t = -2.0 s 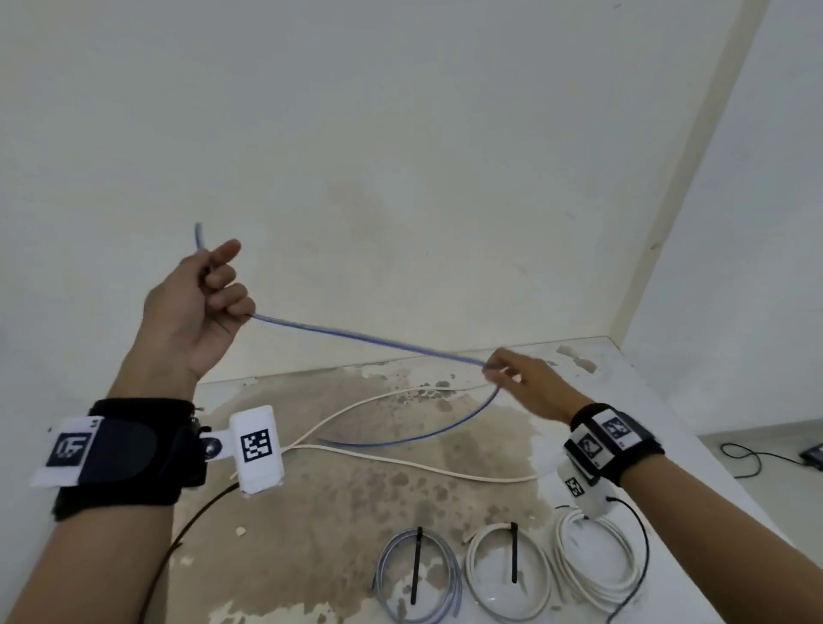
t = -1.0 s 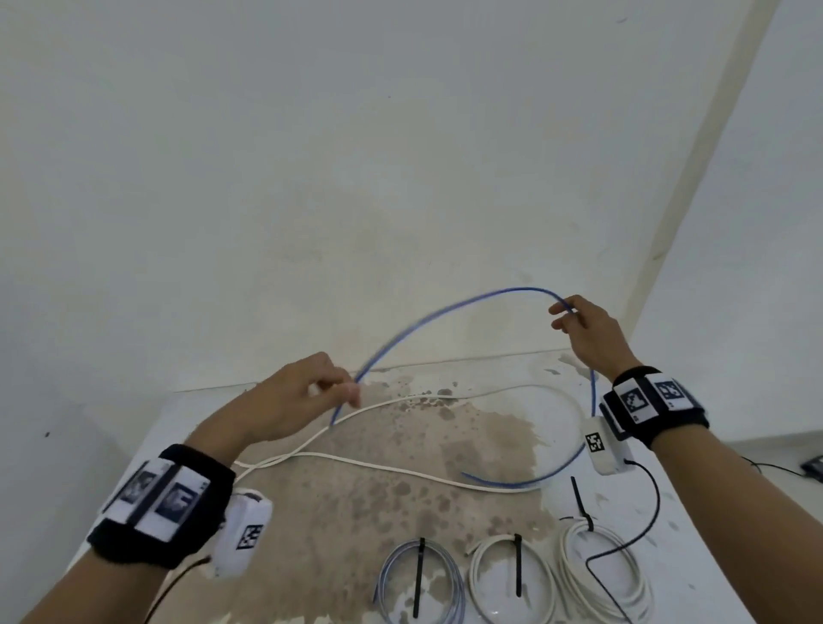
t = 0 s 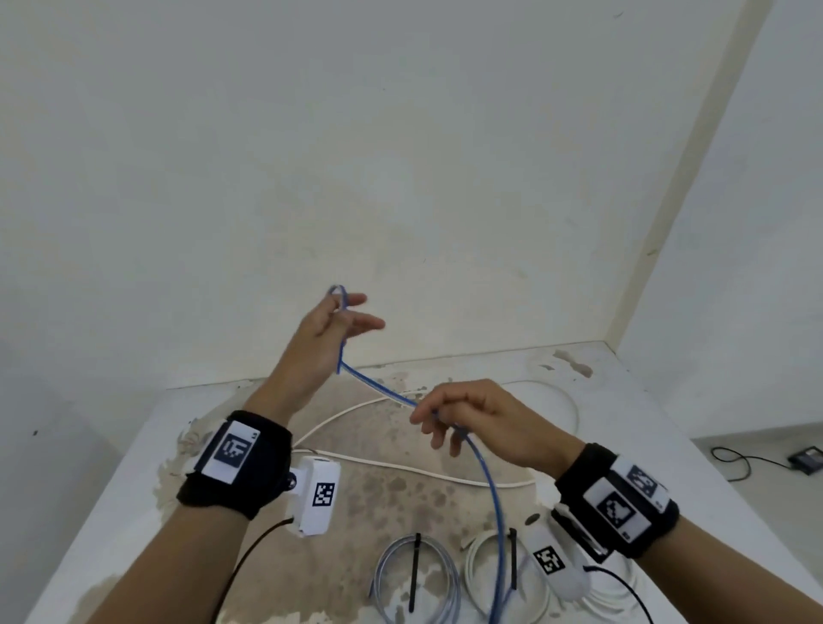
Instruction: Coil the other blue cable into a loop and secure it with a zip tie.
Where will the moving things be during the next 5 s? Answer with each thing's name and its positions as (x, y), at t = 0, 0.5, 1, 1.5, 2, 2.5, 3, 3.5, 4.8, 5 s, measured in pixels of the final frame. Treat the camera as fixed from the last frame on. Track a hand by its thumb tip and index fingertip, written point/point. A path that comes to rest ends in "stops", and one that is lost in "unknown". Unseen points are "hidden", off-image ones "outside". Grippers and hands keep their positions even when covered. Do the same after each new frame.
blue cable: (399, 399) (421, 451) (447, 432) (412, 356) (367, 377) (397, 457) (454, 352) (429, 402) (375, 424) (399, 417)
left hand: (342, 307)/(365, 307) (419, 363)/(435, 373) (400, 313)/(428, 313) (348, 286)/(379, 272) (302, 266)/(321, 248) (390, 331)/(418, 328) (407, 376)/(438, 393) (400, 376)/(433, 388) (373, 335)/(396, 328) (391, 356)/(415, 357)
right hand: (444, 408)/(416, 419) (422, 409)/(407, 399) (432, 350)/(431, 332) (390, 371)/(421, 338) (364, 418)/(356, 397) (389, 421)/(374, 420) (452, 332)/(446, 358) (479, 357)/(490, 387) (418, 462)/(389, 468) (401, 439)/(393, 441)

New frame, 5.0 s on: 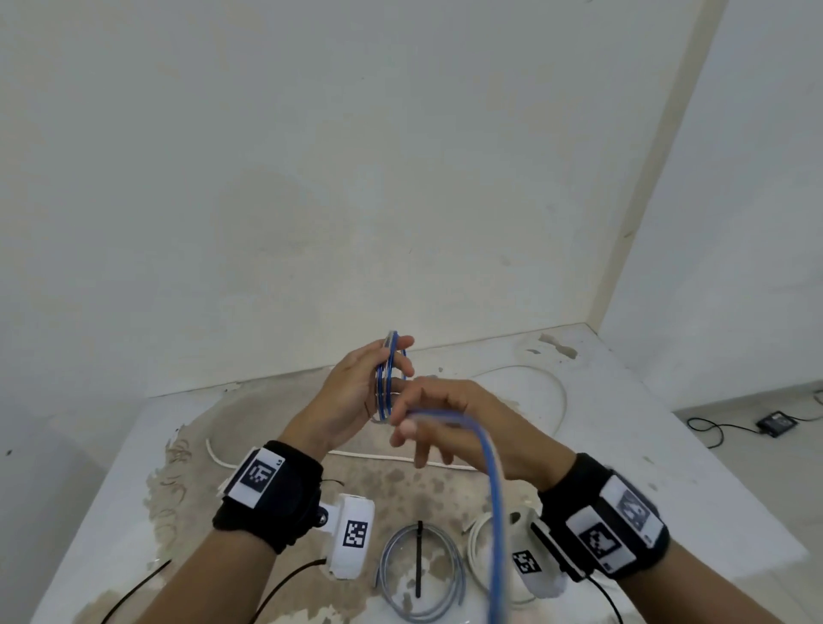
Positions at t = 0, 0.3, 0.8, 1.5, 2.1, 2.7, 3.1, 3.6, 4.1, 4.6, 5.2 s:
blue cable: (401, 405) (420, 426) (414, 422) (408, 428) (391, 385) (411, 369) (421, 420) (427, 440) (417, 456) (352, 518) (273, 550)
left hand: (388, 346)/(412, 346) (411, 373)/(426, 398) (401, 366)/(403, 394) (385, 381)/(391, 403) (354, 347)/(383, 352) (371, 335)/(421, 344) (415, 362)/(428, 400) (418, 377)/(419, 420) (389, 398)/(415, 414) (352, 435)/(350, 459) outside
right hand: (407, 426)/(399, 428) (403, 373)/(431, 399) (415, 374)/(416, 377) (476, 355)/(476, 376) (420, 459)/(409, 458) (407, 413)/(418, 421) (440, 382)/(435, 360) (442, 382)/(431, 395) (438, 406)/(422, 436) (368, 457)/(350, 489) (292, 505)/(288, 537)

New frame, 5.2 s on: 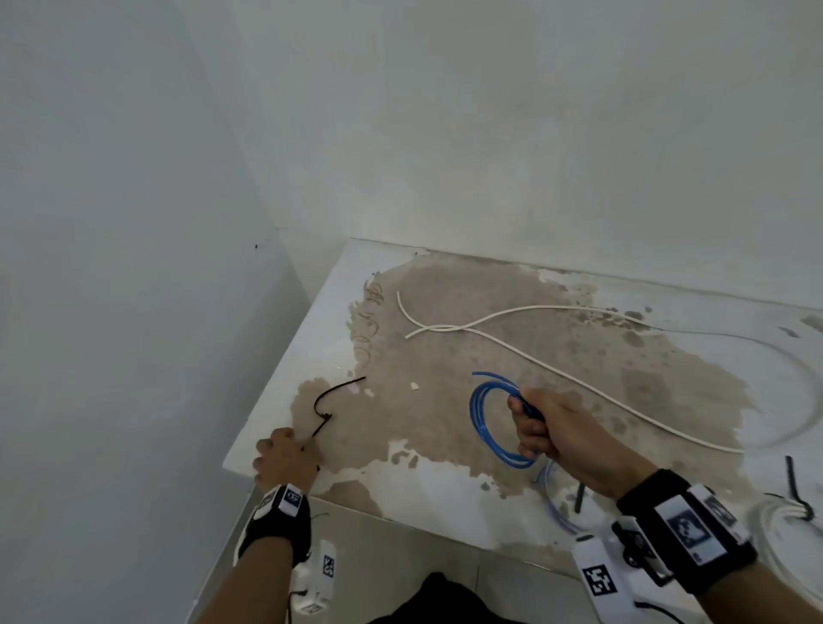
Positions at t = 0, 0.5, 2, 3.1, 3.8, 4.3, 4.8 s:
blue cable: (502, 419) (543, 397) (768, 443) (760, 446) (763, 448) (778, 480) (784, 496)
black zip tie: (316, 431) (439, 422) outside outside outside outside outside
left hand: (313, 439)/(295, 437) (433, 425)/(428, 431) (771, 390)/(794, 388) (767, 396)/(782, 391) (769, 402)/(761, 432) (792, 409)/(807, 416) (805, 404)/(822, 415)
right hand: (526, 388)/(521, 415) (564, 375)/(547, 407) (781, 403)/(779, 365) (773, 396)/(762, 372) (770, 414)/(755, 396) (786, 422)/(769, 398) (806, 428)/(784, 418)

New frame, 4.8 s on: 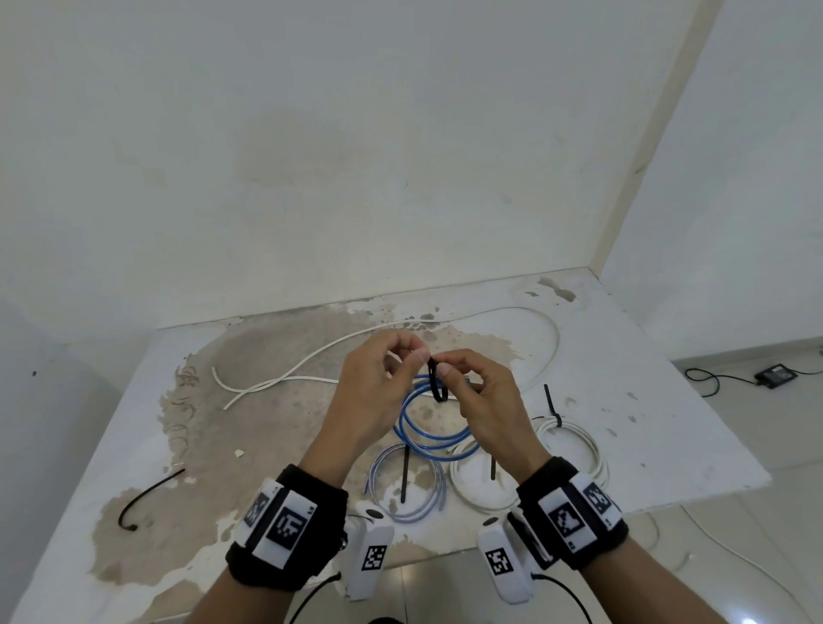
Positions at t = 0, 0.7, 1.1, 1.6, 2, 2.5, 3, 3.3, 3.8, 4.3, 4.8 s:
blue cable: (437, 419) (449, 422) (440, 412) (426, 387) (422, 392) (422, 401) (426, 411) (425, 411) (426, 400) (410, 401) (410, 398)
black zip tie: (437, 381) (455, 383) (445, 361) (417, 340) (427, 370) (423, 373) (425, 376) (424, 384) (427, 371) stops
left hand: (424, 350)/(427, 354) (428, 389)/(443, 373) (424, 363)/(434, 365) (398, 345)/(414, 339) (395, 340)/(420, 342) (399, 349)/(414, 346) (416, 355)/(442, 359) (424, 359)/(434, 370) (424, 344)/(431, 365) (415, 343)/(423, 366) (417, 341)/(418, 366)
right hand: (445, 365)/(434, 364) (471, 365)/(450, 366) (461, 363)/(439, 357) (448, 360)/(460, 317) (441, 364)/(438, 347) (434, 365)/(425, 348) (432, 368)/(422, 353) (440, 365)/(422, 344) (431, 385)/(423, 377) (440, 376)/(420, 373) (430, 379)/(416, 379)

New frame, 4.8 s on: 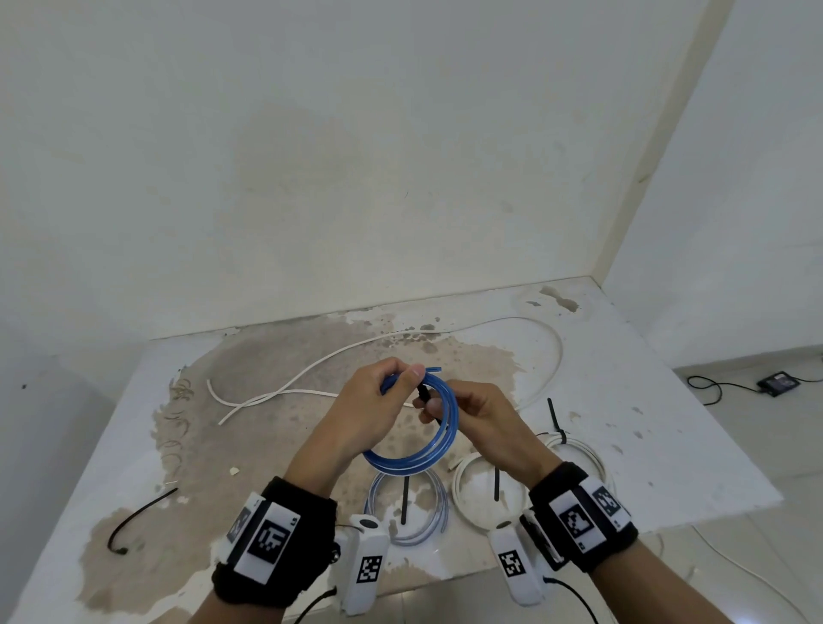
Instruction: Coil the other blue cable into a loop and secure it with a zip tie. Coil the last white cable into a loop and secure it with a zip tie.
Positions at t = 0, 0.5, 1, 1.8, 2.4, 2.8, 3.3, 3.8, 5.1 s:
blue cable: (411, 423) (420, 424) (424, 416) (432, 417) (423, 422) (422, 421) (424, 436) (343, 500) (316, 529)
black zip tie: (424, 395) (434, 416) (433, 389) (433, 413) (436, 429) (434, 429) (432, 448) (343, 499) (314, 530)
left hand: (419, 363)/(419, 388) (430, 381)/(430, 381) (428, 370)/(428, 376) (426, 364)/(432, 374) (426, 377)/(430, 382) (420, 375)/(423, 386) (424, 391)/(420, 391) (345, 446)/(349, 459) (258, 427)/(255, 410)
right hand: (432, 402)/(418, 402) (436, 400)/(419, 396) (447, 406)/(436, 407) (440, 423)/(431, 424) (430, 397)/(430, 424) (426, 405)/(429, 436) (425, 419)/(425, 452) (425, 452)/(434, 476) (306, 516)/(310, 497)

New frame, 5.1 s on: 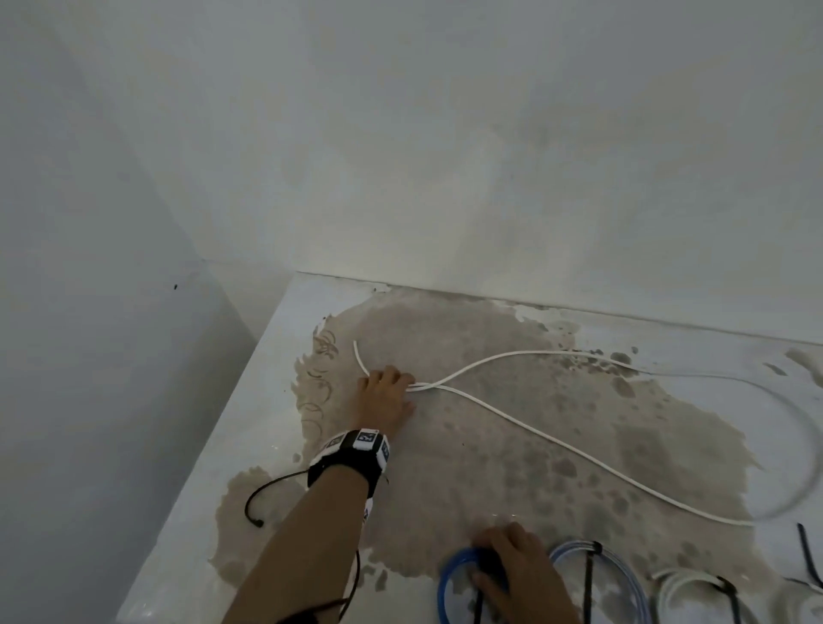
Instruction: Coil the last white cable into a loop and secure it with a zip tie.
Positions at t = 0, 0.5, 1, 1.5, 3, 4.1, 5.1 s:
long white cable: (592, 409) (593, 410) (615, 419) (657, 415) (662, 352) (677, 395) (604, 350)
left hand: (408, 421)/(408, 399) (410, 397)/(405, 397) (452, 355)/(453, 367) (489, 317)/(522, 333) (797, 317)/outside outside (596, 232)/(678, 232)
right hand: (469, 572)/(469, 543) (468, 573)/(472, 545) (481, 505)/(482, 489) (544, 342)/(527, 346) outside outside outside/(808, 493)

